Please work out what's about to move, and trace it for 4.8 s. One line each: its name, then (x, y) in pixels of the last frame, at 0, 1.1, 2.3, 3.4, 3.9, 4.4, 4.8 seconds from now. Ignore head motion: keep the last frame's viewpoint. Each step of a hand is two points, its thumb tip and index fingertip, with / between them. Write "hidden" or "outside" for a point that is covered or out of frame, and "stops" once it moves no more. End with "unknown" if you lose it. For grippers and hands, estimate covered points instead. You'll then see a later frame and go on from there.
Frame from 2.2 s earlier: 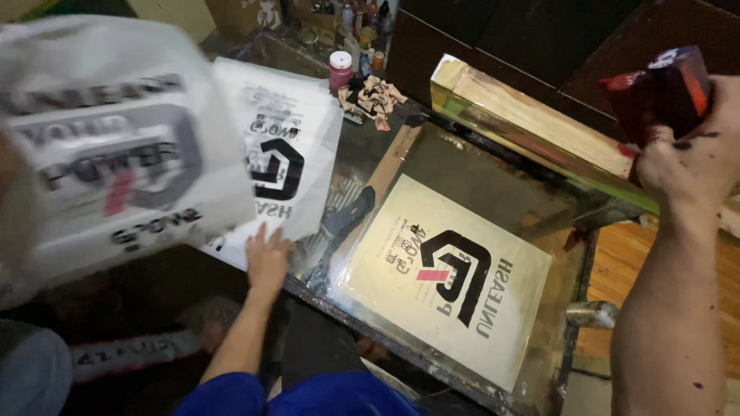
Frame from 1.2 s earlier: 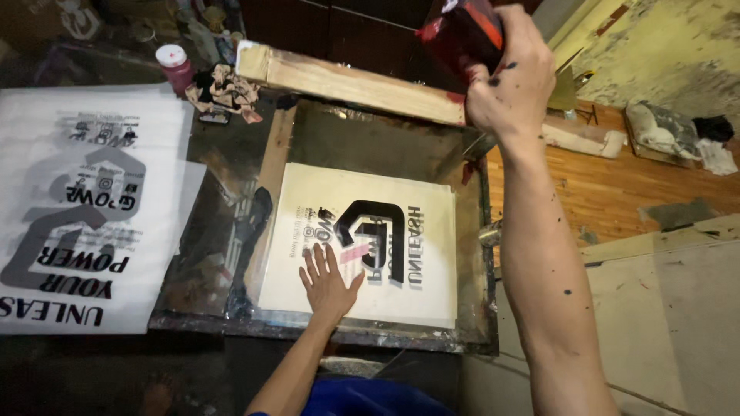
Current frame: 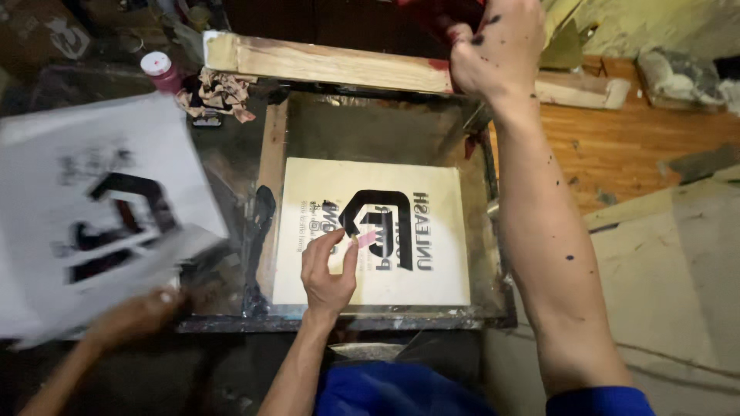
red-stained squeegee: (445, 14) (353, 239) (441, 34) (444, 2) (439, 8) outside outside
wooden silk screen frame: (405, 74) (363, 180) (400, 93) (418, 64) (412, 75) (404, 70) (400, 71)
translucent printed plastic bag: (372, 233) hidden (363, 232) outside hidden hidden hidden
translucent printed plastic bag: (110, 220) (110, 220) (110, 220) (172, 241) (297, 215) (355, 228) (372, 230)
left hand: (353, 250)/(344, 240) (304, 293)/(275, 302) (304, 226)/(310, 208) (202, 364)/(181, 324) (329, 286)/(332, 259) (337, 303)/(330, 288) (364, 283)/(341, 253)
right hand: (462, 37)/(482, 25) (366, 271)/(361, 245) (461, 96)/(468, 33) (466, 44)/(485, 1) (463, 58)/(479, 19) (465, 55)/(473, 6) (458, 54)/outside

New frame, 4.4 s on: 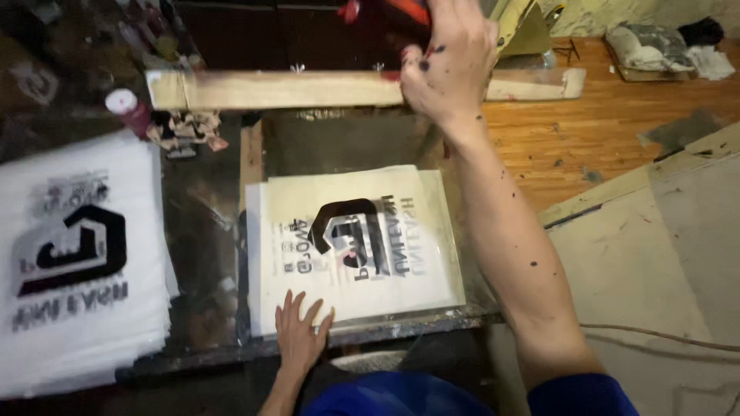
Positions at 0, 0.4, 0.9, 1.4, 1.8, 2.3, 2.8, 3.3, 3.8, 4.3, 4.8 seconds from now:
red-stained squeegee: (391, 14) (390, 17) (387, 19) (387, 26) (391, 92) (350, 248) (342, 209) (384, 233) outside outside outside
wooden silk screen frame: (364, 89) (360, 90) (362, 90) (362, 102) (363, 134) (354, 194) (342, 195) (342, 173) (365, 94) (390, 75) (386, 63)
translucent printed plastic bag: (341, 245) (358, 245) (359, 244) (359, 244) (360, 247) (360, 247) (360, 247) (360, 247) (301, 256) (170, 261) (170, 261)
left hand: (333, 321)/(325, 306) (358, 297)/(332, 269) (360, 298)/(332, 273) (359, 298)/(332, 273) (342, 293)/(321, 272) (297, 314)/(270, 315) (295, 317)/(263, 322) (260, 279)/(254, 267) (220, 248)/(215, 246) (269, 299)/(277, 272) (183, 311)/(177, 288)
right hand: (422, 68)/(423, 20) (414, 68)/outside (416, 69)/(417, 10) (412, 83)/(409, 16) (412, 131)/(409, 82) (360, 270)/(356, 247) (350, 223)/(348, 201) (387, 239)/(405, 227) (411, 64)/outside (426, 31)/outside (423, 12)/outside

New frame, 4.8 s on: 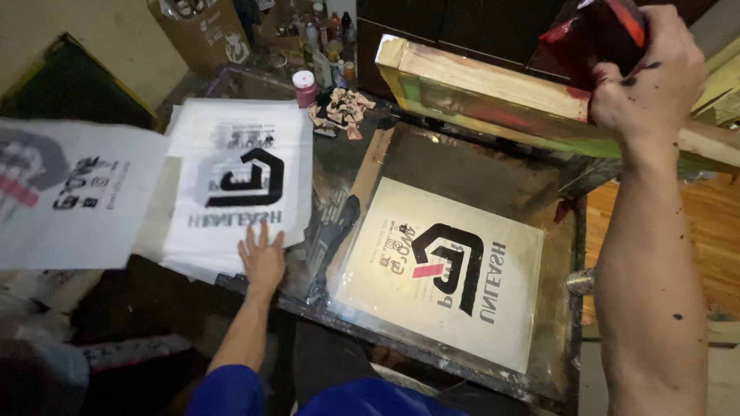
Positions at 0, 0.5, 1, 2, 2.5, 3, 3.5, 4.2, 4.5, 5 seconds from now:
red-stained squeegee: (595, 40) (591, 55) (583, 71) (587, 68) (585, 51) (452, 247) (429, 264) (437, 229) (456, 292) (568, 109)
wooden silk screen frame: (553, 113) (549, 112) (540, 109) (538, 104) (535, 115) (453, 214) (452, 216) (449, 217) (458, 209) (509, 154)
translucent printed plastic bag: (240, 179) (394, 269) (442, 264) (450, 262) (445, 254) hidden hidden hidden hidden (437, 265)
left hand: (281, 255)/(284, 236) (442, 279)/(443, 272) (399, 292)/(380, 265) (410, 285)/(397, 256) (490, 366)/(481, 343) (364, 299)/(340, 299) (366, 302)/(338, 291) (368, 299)/(338, 294) (368, 286)/(346, 283) (379, 242)/(379, 223)
right hand: (610, 80)/(634, 30) (599, 79)/(634, 65) (601, 72)/(617, 68) (597, 64)/(610, 64) (595, 89)/(618, 43) (463, 266)/(462, 248) (442, 287)/(441, 274) (442, 250)/(445, 222) (460, 314)/(468, 286) (577, 167)/(597, 103)

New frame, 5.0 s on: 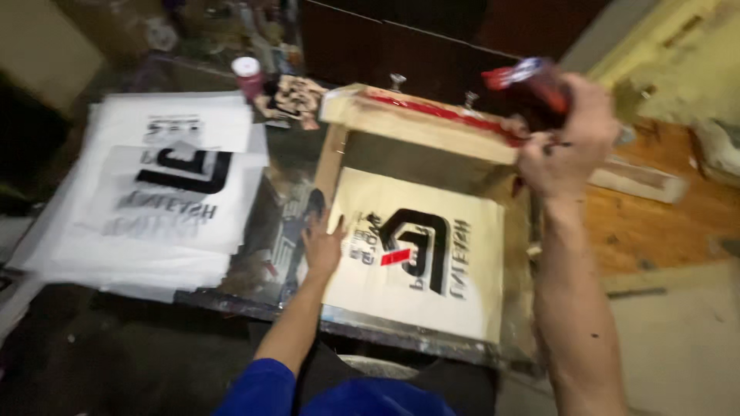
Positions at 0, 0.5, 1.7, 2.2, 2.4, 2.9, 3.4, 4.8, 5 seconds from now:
red-stained squeegee: (534, 90) (552, 34) (557, 11) (555, 46) (548, 64) (540, 54) (545, 60) (552, 67) (549, 66)
wooden silk screen frame: (480, 139) (497, 100) (482, 77) (477, 102) (488, 118) (497, 120) (497, 113) (488, 97) (485, 95)
translucent printed plastic bag: (410, 252) (232, 226) (152, 178) (166, 196) (169, 201) (169, 201) (169, 201) hidden hidden
translucent printed plastic bag: (179, 179) hidden hidden hidden hidden hidden (343, 276) (414, 254) (417, 254)
left hand: (349, 236)/(347, 216) (157, 176)/(128, 155) (212, 193)/(211, 185) (227, 261)/(228, 254) (239, 261)/(221, 248) (229, 244)/(226, 251) (419, 262)/(413, 237) (416, 299)/(402, 262) (417, 297)/(402, 261)
right hand: (545, 148)/(561, 84) (564, 93)/(581, 41) (545, 52)/(537, 37) (565, 93)/(566, 80) (559, 114)/(577, 56) (553, 108)/(571, 61) (561, 97)/(585, 65) (564, 77)/(581, 90) (562, 82)/(583, 94)

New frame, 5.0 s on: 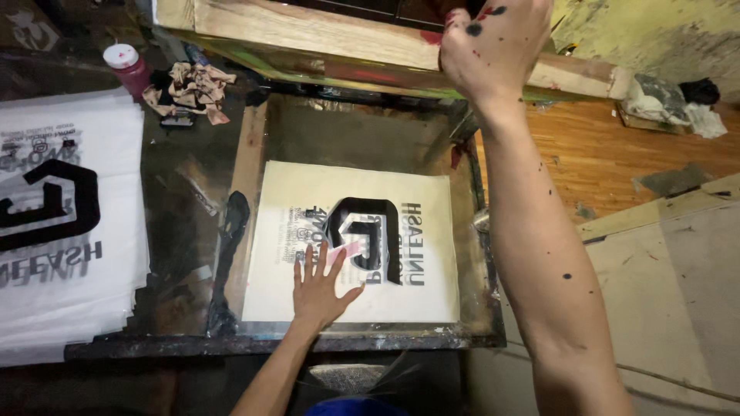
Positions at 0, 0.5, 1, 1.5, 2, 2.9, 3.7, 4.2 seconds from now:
red-stained squeegee: (453, 4) (444, 2) outside outside (428, 34) (337, 235) (340, 192) (398, 249)
wooden silk screen frame: (387, 49) (389, 52) (388, 52) (385, 51) (381, 112) (339, 187) (342, 181) (347, 168)
translucent printed plastic bag: (356, 245) (340, 249) (339, 251) (335, 254) (300, 287) stops
left hand: (363, 292)/(343, 255) (356, 296)/(337, 255) (358, 295)/(337, 255) (359, 295)/(338, 256) (331, 276)/(311, 258) (276, 313)/(243, 311) (276, 311)/(243, 318) (253, 265)/(230, 251)
right hand: (471, 23)/(494, 32) (474, 22)/(500, 31) (473, 22)/(497, 24) (472, 21)/(489, 15) (445, 102)/(463, 35) (354, 259)/(350, 238) (354, 219)/(352, 189) (415, 266)/(419, 247)

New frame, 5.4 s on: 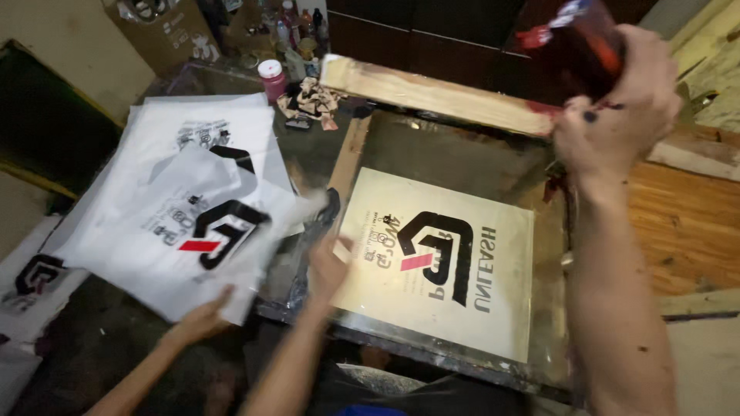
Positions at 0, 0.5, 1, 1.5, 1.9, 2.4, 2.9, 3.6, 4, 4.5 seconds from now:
red-stained squeegee: (576, 49) (596, 20) (600, 53) (596, 53) (596, 49) (511, 206) (536, 127) (482, 249) (418, 270) (420, 229)
wooden silk screen frame: (520, 118) (514, 87) (521, 83) (509, 84) (502, 83) (457, 161) (467, 145) (452, 181) (434, 200) (433, 203)
translucent printed plastic bag: (208, 144) (207, 177) (425, 278) (439, 251) (436, 249) (431, 270) (421, 251) (421, 291) hidden hidden
left hand: (357, 248)/(353, 246) (266, 245)/(271, 238) (403, 300)/(388, 266) (419, 267)/(401, 236) (419, 265)/(401, 235) (371, 260)/(356, 242) (423, 335)/(414, 295) (371, 297)/(357, 275) (348, 294)/(323, 294) (344, 296)/(320, 295)
right hand: (586, 116)/(610, 49) (608, 72)/(626, 15) (611, 80)/(638, 70) (608, 74)/(636, 74) (610, 74)/(638, 72) (515, 230)/(536, 196) (545, 188)/(568, 129) (500, 262)/(501, 239) (432, 294)/(429, 267) (441, 246)/(428, 227)

